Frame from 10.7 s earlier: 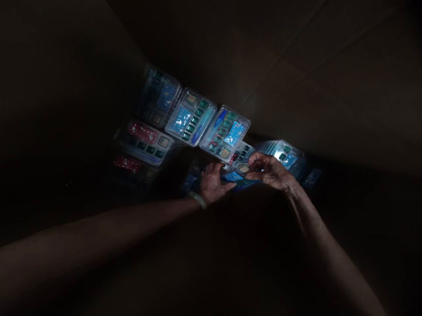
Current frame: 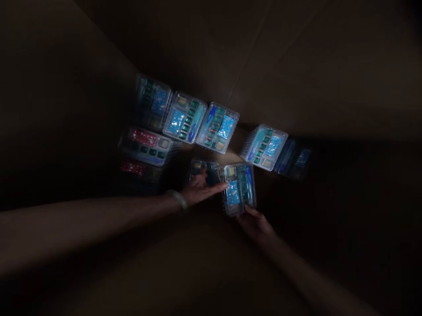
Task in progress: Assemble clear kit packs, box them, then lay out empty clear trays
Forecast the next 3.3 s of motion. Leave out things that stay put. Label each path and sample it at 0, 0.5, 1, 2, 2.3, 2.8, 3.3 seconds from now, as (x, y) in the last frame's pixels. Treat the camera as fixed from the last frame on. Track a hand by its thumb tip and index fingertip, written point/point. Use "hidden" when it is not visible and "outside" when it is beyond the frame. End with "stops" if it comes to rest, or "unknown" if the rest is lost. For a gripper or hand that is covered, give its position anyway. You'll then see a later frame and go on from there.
stack of clear kit packs with blue contents: (239, 188) (233, 166) hidden hidden hidden hidden hidden
left hand: (227, 185)/(222, 171) (238, 156)/(232, 139) unknown
right hand: (244, 205)/(243, 201) (240, 210)/(238, 190) unknown

